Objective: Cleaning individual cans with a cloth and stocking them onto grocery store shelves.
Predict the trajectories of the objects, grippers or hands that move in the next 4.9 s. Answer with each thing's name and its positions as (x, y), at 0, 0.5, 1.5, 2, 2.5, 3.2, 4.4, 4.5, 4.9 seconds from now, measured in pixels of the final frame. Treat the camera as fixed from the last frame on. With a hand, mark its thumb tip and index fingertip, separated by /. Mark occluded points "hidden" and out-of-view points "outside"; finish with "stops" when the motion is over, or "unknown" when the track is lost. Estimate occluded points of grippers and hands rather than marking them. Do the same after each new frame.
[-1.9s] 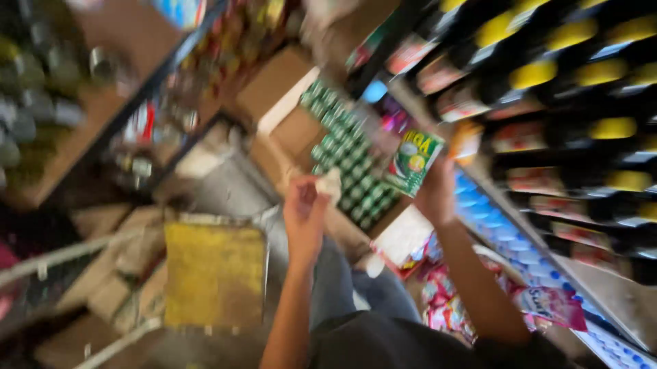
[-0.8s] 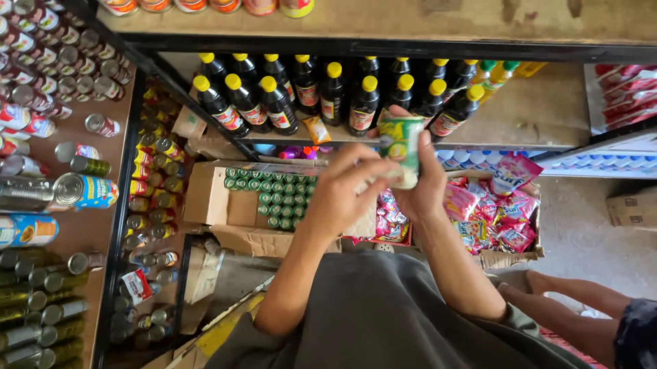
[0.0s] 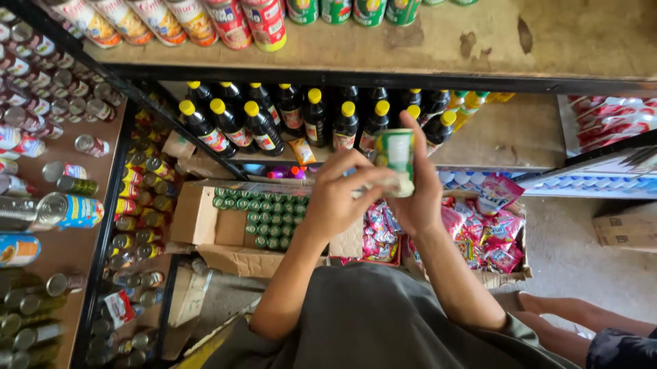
green Mega sardines can: (394, 161) (391, 180) (387, 174) (401, 153) (398, 152) (400, 156) (308, 211) (308, 196) (337, 176)
small white cloth: (395, 187) (382, 155) (386, 158) (403, 181) (401, 171) (405, 171) (280, 199) (300, 208) (341, 203)
left hand: (387, 185)/(394, 175) (381, 157)/(383, 146) (380, 159)/(385, 146) (399, 181)/(404, 173) (396, 171)/(403, 161) (398, 176)/(406, 165) (283, 202)/(276, 189) (300, 213)/(297, 200) (341, 205)/(343, 191)
right hand: (423, 149)/(402, 119) (416, 163)/(387, 134) (412, 154)/(380, 132) (428, 145)/(415, 108) (421, 141)/(409, 110) (432, 142)/(390, 138) (315, 189)/(285, 179) (317, 175)/(290, 164) (354, 161)/(330, 141)

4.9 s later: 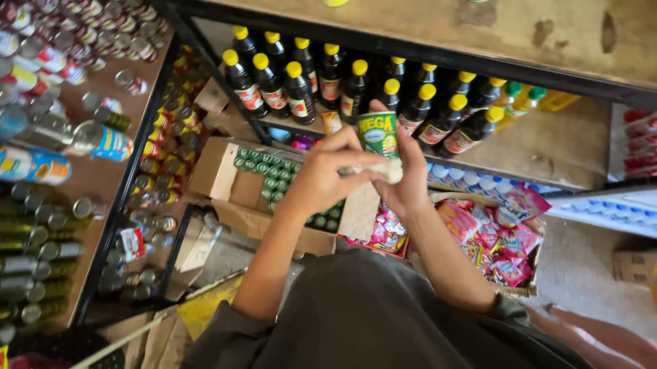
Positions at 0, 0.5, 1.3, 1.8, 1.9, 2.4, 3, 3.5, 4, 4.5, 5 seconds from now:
green Mega sardines can: (379, 145) (406, 153) (407, 158) (414, 143) (415, 144) (410, 157) (421, 141) (407, 153) (422, 139) (407, 155) (417, 143)
small white cloth: (383, 171) (408, 151) (404, 126) (415, 175) (417, 163) (403, 134) (421, 150) (404, 127) (420, 168) (401, 119) (419, 169)
left hand: (382, 173)/(388, 158) (402, 154)/(410, 137) (403, 130)/(412, 116) (410, 175)/(418, 170) (411, 165)/(423, 151) (406, 139)/(413, 121) (416, 155)/(424, 139) (401, 134)/(404, 117) (412, 171)/(426, 159) (401, 127)/(405, 108) (413, 169)/(423, 154)
right hand: (401, 131)/(378, 106) (436, 144)/(423, 107) (440, 146)/(422, 107) (443, 133)/(440, 98) (441, 136)/(430, 105) (440, 146)/(425, 111) (451, 138)/(447, 98) (433, 150)/(432, 107) (454, 133)/(411, 122) (435, 151)/(406, 128) (446, 140)/(432, 106)

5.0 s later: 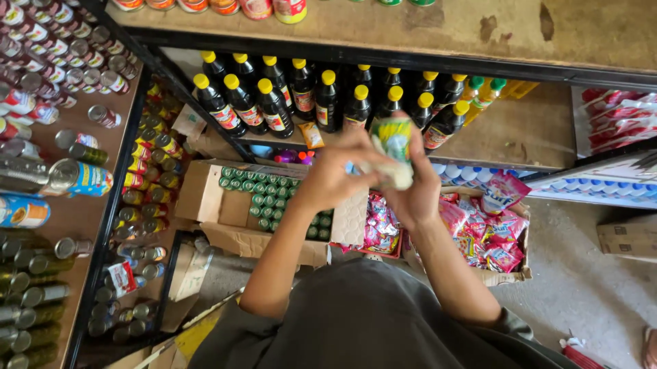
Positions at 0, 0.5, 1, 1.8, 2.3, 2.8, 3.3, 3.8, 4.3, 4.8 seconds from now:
green Mega sardines can: (392, 150) (389, 151) (380, 163) (386, 147) (387, 150) (379, 159) (392, 139) (385, 164) (393, 159) (393, 147)
small white cloth: (395, 174) (388, 153) (363, 141) (391, 173) (385, 149) (372, 135) (393, 166) (371, 142) (390, 158) (396, 174)
left hand: (390, 175)/(397, 160) (382, 157)/(387, 144) (368, 146)/(364, 129) (383, 177)/(390, 163) (383, 155)/(386, 138) (368, 142)/(373, 128) (393, 169)/(398, 156) (369, 145)/(372, 127) (388, 162)/(389, 146) (392, 177)/(396, 164)
right hand: (418, 144)/(401, 114) (419, 142)/(399, 115) (402, 152)/(380, 125) (410, 133)/(379, 117) (415, 136)/(377, 127) (403, 148)/(368, 147) (416, 132)/(375, 130) (407, 160)/(382, 134) (416, 147)/(387, 126) (417, 147)/(392, 124)

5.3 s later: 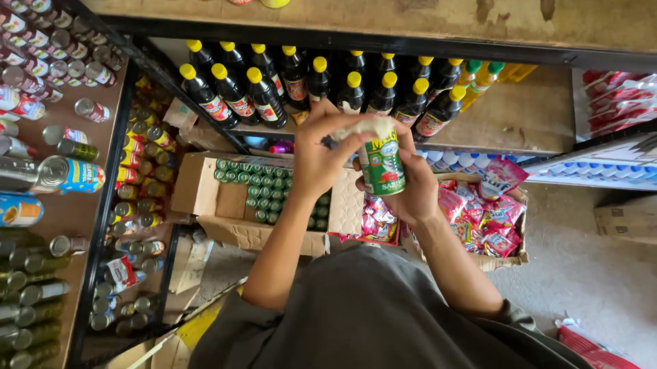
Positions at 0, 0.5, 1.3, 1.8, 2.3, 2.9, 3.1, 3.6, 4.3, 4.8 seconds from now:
green Mega sardines can: (382, 160) (390, 137) (383, 146) (385, 150) (391, 136) (382, 162) (387, 142) (376, 143) (364, 150) (360, 153)
small white cloth: (370, 128) (394, 170) (390, 148) (389, 149) (390, 161) (367, 119) (360, 130) (358, 142) (345, 151) (337, 144)
left hand: (370, 136)/(373, 121) (388, 175)/(392, 164) (384, 157)/(386, 141) (383, 156)/(386, 143) (387, 163)/(390, 152) (371, 124)/(370, 112) (362, 131)/(366, 116) (361, 143)/(359, 135) (338, 157)/(339, 154) (334, 147)/(336, 145)
right hand: (404, 154)/(384, 122) (411, 133)/(391, 108) (411, 133)/(387, 117) (413, 133)/(377, 121) (425, 130)/(401, 112) (388, 162)/(384, 126) (371, 165)/(396, 108) (361, 162)/(382, 112) (357, 167)/(360, 123) (358, 167)/(356, 135)

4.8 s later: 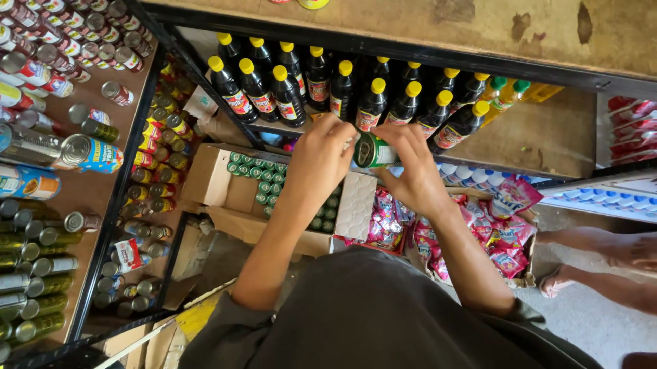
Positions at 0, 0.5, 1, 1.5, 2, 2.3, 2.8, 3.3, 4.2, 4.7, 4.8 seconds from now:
green Mega sardines can: (375, 151) (377, 157) (387, 139) (405, 130) (420, 108) (421, 104) (415, 111) (439, 106) (575, 182) (653, 231) (649, 236)
small white cloth: (351, 139) (343, 142) (362, 146) (403, 135) (403, 125) (404, 120) (393, 118) (409, 125) (562, 163) (624, 212) (638, 213)
left hand: (348, 142)/(351, 141) (351, 138)/(358, 130) (366, 144)/(364, 144) (402, 131)/(403, 136) (410, 99)/(407, 104) (415, 118)/(415, 116) (404, 114)/(401, 114) (426, 123)/(428, 121) (580, 165)/(587, 159) (633, 216)/(638, 212) outside
right hand: (371, 165)/(372, 132) (370, 181)/(376, 135) (370, 151)/(388, 117) (371, 137)/(397, 105) (392, 94)/(409, 87) (388, 100)/(419, 79) (386, 104)/(411, 85) (422, 95)/(444, 84) (549, 174)/(597, 163) (618, 222)/outside (614, 223)/outside

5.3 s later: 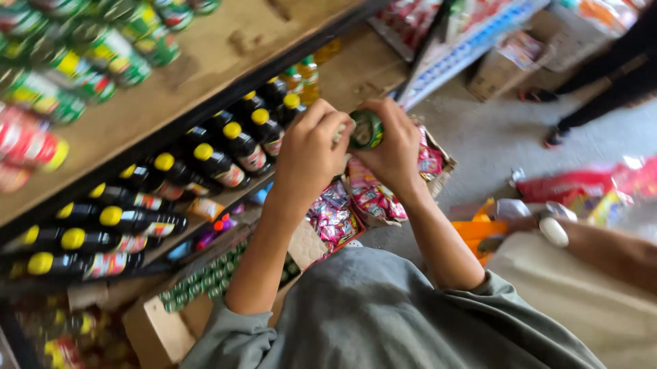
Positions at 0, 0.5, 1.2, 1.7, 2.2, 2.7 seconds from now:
green Mega sardines can: (365, 129) (240, 165) (213, 170) (216, 179) (215, 169) (224, 168)
small white cloth: (340, 133) (197, 197) (171, 200) (163, 189) (188, 196) (173, 190)
left hand: (351, 126)/(348, 122) (204, 184)/(202, 180) (189, 208)/(188, 204) (169, 190)/(171, 187) (185, 194)/(189, 194) (177, 194)/(177, 194)
right hand: (346, 139)/(361, 109) (223, 165)/(226, 146) (214, 145)/(194, 162) (207, 155)/(193, 173) (221, 149)/(203, 167) (232, 148)/(213, 165)

